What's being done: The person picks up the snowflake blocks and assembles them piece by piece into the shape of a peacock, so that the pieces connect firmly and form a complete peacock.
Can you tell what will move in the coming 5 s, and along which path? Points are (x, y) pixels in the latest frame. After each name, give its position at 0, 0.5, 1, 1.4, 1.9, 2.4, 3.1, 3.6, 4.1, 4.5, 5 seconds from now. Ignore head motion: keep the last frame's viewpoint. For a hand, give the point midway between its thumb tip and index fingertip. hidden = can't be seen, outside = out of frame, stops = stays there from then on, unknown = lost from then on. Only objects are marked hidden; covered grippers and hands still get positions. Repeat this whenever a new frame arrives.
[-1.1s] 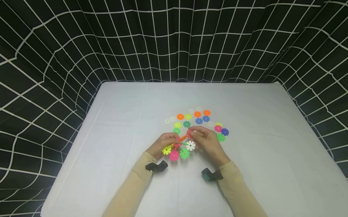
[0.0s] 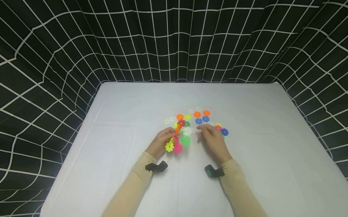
multicolored snowflake block assembly: (179, 137) (178, 128) (177, 128) (175, 125) (174, 124) (171, 123) (174, 125) stops
red snowflake block: (182, 123) (167, 119) (166, 119) (163, 121) (161, 121) (158, 125) (160, 125) stops
dark blue snowflake block: (225, 132) (225, 131) (226, 130) (212, 131) (193, 131) (189, 131) (192, 133) stops
left hand: (179, 135) (178, 130) (178, 129) (176, 129) (175, 128) (176, 129) stops
right hand: (203, 128) (228, 126) (227, 130) (219, 126) (198, 132) (194, 135) (195, 136) (196, 134) (212, 130) (211, 132) (210, 129)

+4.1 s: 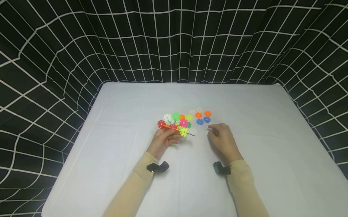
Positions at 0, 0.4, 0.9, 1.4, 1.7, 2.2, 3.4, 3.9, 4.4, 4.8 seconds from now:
multicolored snowflake block assembly: (175, 125) (175, 125) (176, 125) (178, 127) (178, 128) (178, 127) (178, 127) (178, 127) stops
dark blue snowflake block: (191, 134) (192, 135) (192, 135) (193, 138) hidden hidden (189, 142) (189, 143) (190, 144) (190, 146)
white snowflake block: (208, 131) (208, 131) (209, 129) (195, 133) (194, 135) (192, 136) (191, 137) (191, 137) (193, 139) (192, 141)
dark green snowflake block: (214, 135) (214, 135) hidden hidden hidden hidden (214, 138) (200, 130) (195, 132) (195, 133)
right hand: (213, 131) (212, 133) (211, 130) (197, 134) (196, 137) (194, 138) (216, 138) (203, 134) (198, 135) (198, 136)

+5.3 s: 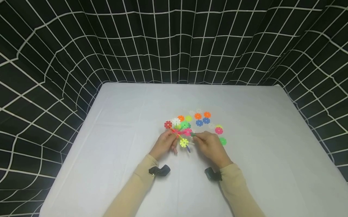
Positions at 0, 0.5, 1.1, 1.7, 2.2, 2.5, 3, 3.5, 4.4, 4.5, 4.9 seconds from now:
multicolored snowflake block assembly: (179, 131) (178, 128) (177, 125) (175, 123) (176, 123) (177, 124) (177, 124) (178, 126) (172, 118) stops
red snowflake block: (168, 125) (166, 122) (165, 122) (163, 123) (163, 125) (164, 124) (163, 124) (165, 125) (160, 112) (162, 112) (163, 111)
dark blue snowflake block: (189, 149) (188, 155) (188, 155) (193, 149) (194, 132) (193, 133) (193, 135) (193, 136) (182, 132) stops
white snowflake block: (192, 143) (190, 138) (192, 132) (190, 128) (193, 127) (192, 128) (192, 130) (189, 129) (183, 128) stops
dark green snowflake block: (193, 134) (192, 133) (192, 127) (190, 122) (191, 121) (191, 122) (191, 126) (193, 129) hidden hidden hidden
left hand: (180, 137) (178, 134) (179, 131) (177, 129) (179, 130) (180, 131) (180, 133) (180, 134) (172, 123) (173, 123) (175, 121)
right hand: (196, 138) (196, 136) (192, 156) (193, 153) (195, 135) (195, 136) (196, 137) (194, 139) (210, 122) (210, 117) (203, 122)

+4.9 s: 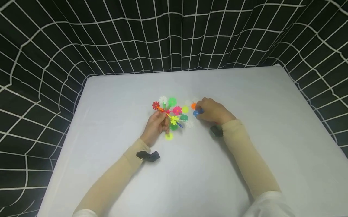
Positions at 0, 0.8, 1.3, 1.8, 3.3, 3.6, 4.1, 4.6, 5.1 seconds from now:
blue snowflake block: (196, 113) (193, 114) (194, 116) (186, 110) (184, 115) (185, 116) stops
white snowflake block: (189, 124) (189, 124) (189, 124) (189, 124) hidden (191, 120) (187, 111) stops
right hand: (201, 114) (197, 117) (198, 117) (191, 111) (194, 125) (194, 122) (189, 112) stops

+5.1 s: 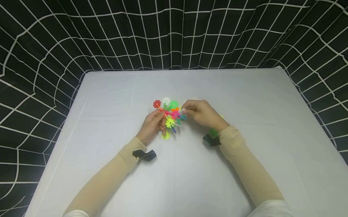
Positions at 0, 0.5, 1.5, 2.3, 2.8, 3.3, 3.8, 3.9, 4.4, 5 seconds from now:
blue snowflake block: (183, 117) (182, 118) (184, 118) (184, 119) (184, 120) (184, 121) stops
dark green snowflake block: (182, 119) hidden hidden (185, 105) (183, 107) (182, 107) (181, 108) (180, 108) (182, 107) (184, 111)
right hand: (185, 113) (185, 113) (187, 121) (190, 106) (188, 108) (188, 109) (187, 110) (186, 110) (193, 107) (203, 113)

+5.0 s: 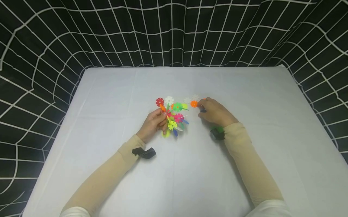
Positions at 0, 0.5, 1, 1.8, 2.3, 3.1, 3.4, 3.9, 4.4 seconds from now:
blue snowflake block: (203, 109) (203, 112) (194, 102) (187, 105) stops
right hand: (203, 111) (207, 112) (199, 102) (192, 105) (191, 106) (189, 108) (188, 106) (207, 109) (214, 117)

